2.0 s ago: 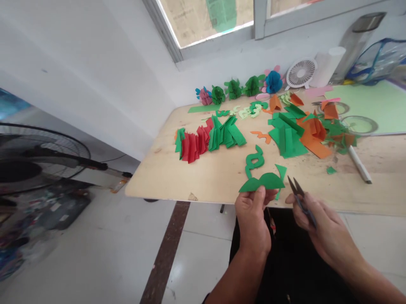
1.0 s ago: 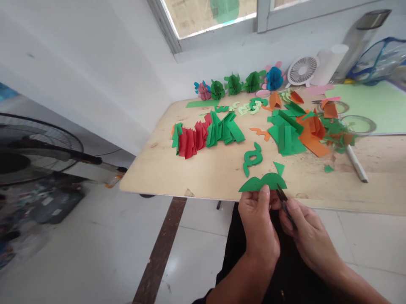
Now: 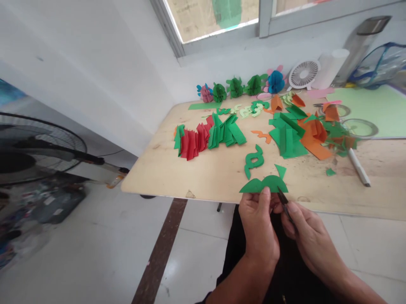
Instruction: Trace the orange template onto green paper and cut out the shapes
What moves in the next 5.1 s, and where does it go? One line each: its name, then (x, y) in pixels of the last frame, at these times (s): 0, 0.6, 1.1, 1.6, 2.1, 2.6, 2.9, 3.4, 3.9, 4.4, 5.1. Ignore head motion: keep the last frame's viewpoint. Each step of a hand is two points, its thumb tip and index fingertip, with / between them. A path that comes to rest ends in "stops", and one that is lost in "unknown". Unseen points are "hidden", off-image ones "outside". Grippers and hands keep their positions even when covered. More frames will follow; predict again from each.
small thread snips: (285, 205) (283, 204) (281, 199) (281, 198) (281, 198) (282, 198) (281, 196) (281, 195) (282, 194) (309, 191) (304, 187)
left hand: (273, 187)/(269, 187) (272, 185)/(267, 188) (271, 186)/(267, 186) (269, 187)/(269, 187) (268, 187)/(267, 186) (269, 186)/(268, 187) (268, 184)/(266, 184) (271, 186)/(268, 183) (271, 185)/(268, 184) (276, 185)/(272, 180) (263, 185)/(260, 192)
right hand: (287, 203)/(287, 229) (285, 201)/(278, 219) (284, 201)/(281, 220) (284, 199)/(288, 226) (284, 200)/(289, 226) (285, 199)/(283, 220) (285, 199)/(281, 219) (285, 197)/(278, 218) (286, 196)/(281, 217) (300, 198)/(292, 200) (308, 180)/(293, 192)

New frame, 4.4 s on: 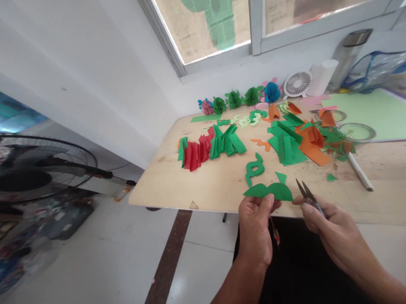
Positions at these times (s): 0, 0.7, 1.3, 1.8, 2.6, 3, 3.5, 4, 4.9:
small thread snips: (309, 198) (303, 194) (281, 205) stops
left hand: (274, 193)/(271, 188) (262, 193)/(260, 200) (268, 192)/(266, 201) (269, 192)/(267, 202) (269, 191)/(268, 201) (269, 192)/(267, 203) (270, 194)/(268, 204) stops
right hand: (300, 205)/(293, 207) (306, 187)/(293, 199) (283, 207)/(281, 227) (283, 208)/(294, 235) (282, 208)/(288, 232) (283, 208)/(292, 236) (283, 207)/(293, 237) (282, 206)/(295, 236) (283, 208)/(288, 234)

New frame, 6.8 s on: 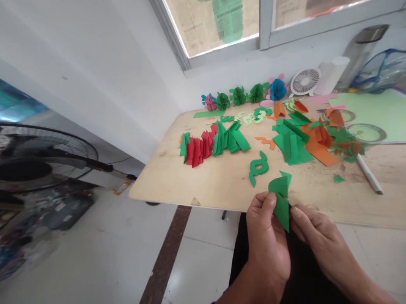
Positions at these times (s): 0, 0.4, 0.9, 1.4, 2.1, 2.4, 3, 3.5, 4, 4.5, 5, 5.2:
small thread snips: (289, 205) (291, 205) (291, 205) (293, 204) (298, 200) (303, 209) (318, 201) (301, 194) (291, 211) stops
wavy green paper cutout: (280, 201) (282, 200) (282, 200) (284, 197) (275, 192) (279, 194) (293, 197) (282, 188) (284, 183) (288, 185) stops
left hand: (275, 195)/(273, 202) (277, 195)/(275, 203) (275, 193)/(274, 200) (278, 192)/(276, 199) (271, 187)/(270, 194) (277, 190)/(273, 194) (296, 208)/(291, 215) (278, 198)/(274, 202) (279, 191)/(273, 195) (283, 193)/(274, 196) stops
right hand: (289, 209)/(302, 239) (289, 206)/(296, 234) (289, 205)/(301, 235) (289, 204)/(295, 231) (302, 205)/(296, 220) (290, 211)/(288, 214) (302, 203)/(298, 205) (302, 202)/(292, 204) (293, 212)/(282, 223) (293, 208)/(285, 225) (295, 209)/(286, 227) (296, 209)/(287, 227)

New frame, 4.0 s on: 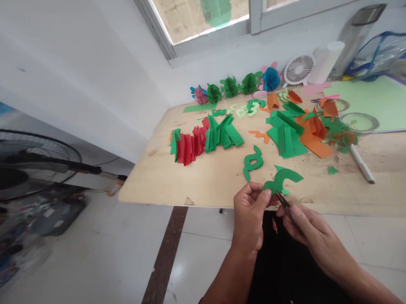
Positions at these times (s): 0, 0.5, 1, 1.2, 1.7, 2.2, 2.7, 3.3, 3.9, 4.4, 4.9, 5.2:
small thread snips: (286, 207) (286, 205) (286, 205) (286, 205) (286, 204) (286, 203) (286, 203) (289, 200) (288, 198) (286, 195) stops
wavy green paper cutout: (279, 179) (284, 182) (284, 184) (285, 184) (284, 185) (284, 186) (283, 187) (280, 182) (273, 173) stops
left hand: (274, 189)/(268, 192) (278, 191)/(269, 193) (281, 191)/(269, 194) (281, 192)/(269, 195) (282, 193)/(270, 196) (273, 193)/(269, 199) (274, 195)/(268, 201) (272, 194)/(267, 197) (273, 187)/(270, 190) (275, 187)/(273, 191) stops
right hand: (289, 208)/(277, 218) (289, 205)/(280, 221) (291, 206)/(282, 224) (292, 206)/(283, 224) (292, 207)/(283, 225) (291, 205)/(285, 225) (291, 207)/(285, 226) (294, 203)/(295, 227) (289, 200)/(291, 226) (289, 199)/(297, 227) stops

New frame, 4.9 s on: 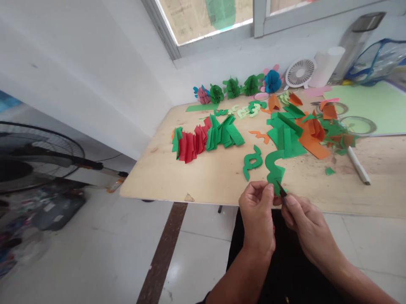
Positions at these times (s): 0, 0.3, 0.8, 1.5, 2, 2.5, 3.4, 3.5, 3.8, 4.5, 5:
small thread snips: (283, 193) (283, 192) (282, 193) (282, 195) (280, 192) (301, 187) (307, 177) (316, 179) (342, 185) (361, 189) (374, 188)
wavy green paper cutout: (273, 171) (274, 170) (273, 172) (272, 172) (266, 170) (278, 179) (250, 165) (249, 163) (245, 166) stops
green paper scraps: (282, 171) (282, 171) (282, 171) (282, 171) (282, 171) (282, 171) (282, 171) (282, 171) (288, 172) (307, 165) (327, 164)
left hand: (273, 184)/(270, 189) (274, 185)/(270, 189) (272, 183)/(269, 190) (273, 184)/(270, 191) (269, 182)/(267, 189) (280, 190)/(279, 197) (241, 170)/(241, 170) (245, 170)/(245, 162) (294, 198)/(291, 173) (305, 178)/(299, 177) (332, 160)/(320, 170)
right hand: (284, 195)/(293, 222) (285, 196)/(292, 222) (283, 197)/(278, 213) (284, 197)/(293, 223) (283, 198)/(281, 216) (287, 189)/(286, 194) (301, 179)/(300, 176) (307, 178)/(305, 174) (330, 182)/(320, 178) (349, 185)/(336, 182) (363, 185)/(347, 183)

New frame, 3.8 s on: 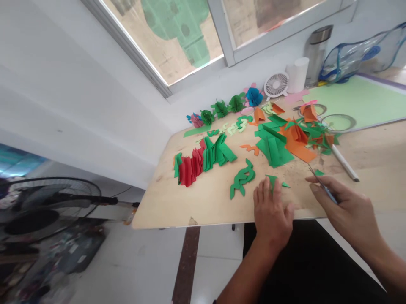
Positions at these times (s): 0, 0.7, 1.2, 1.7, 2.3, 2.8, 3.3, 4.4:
small thread snips: (325, 187) (347, 188) (358, 185) (373, 188) (385, 187) (350, 188) (320, 189) (296, 195)
folded green paper strip: (228, 153) (228, 153) (228, 153) (228, 153) (228, 153) (228, 153) (224, 147) (279, 192)
green paper scraps: (273, 182) (294, 171) (311, 168) (303, 173) (329, 155) (334, 158) stops
left hand: (290, 206)/(281, 181) (296, 183)/(292, 183) (318, 162)/(309, 174) (302, 184)/(298, 171) (328, 166)/(328, 166) (267, 170)/(267, 177) (237, 161)/(233, 157) (284, 225)/(292, 222)
right hand: (312, 187)/(306, 183) (333, 186)/(324, 184) (345, 185)/(334, 183) (359, 185)/(346, 186) (368, 189)/(355, 186) unknown

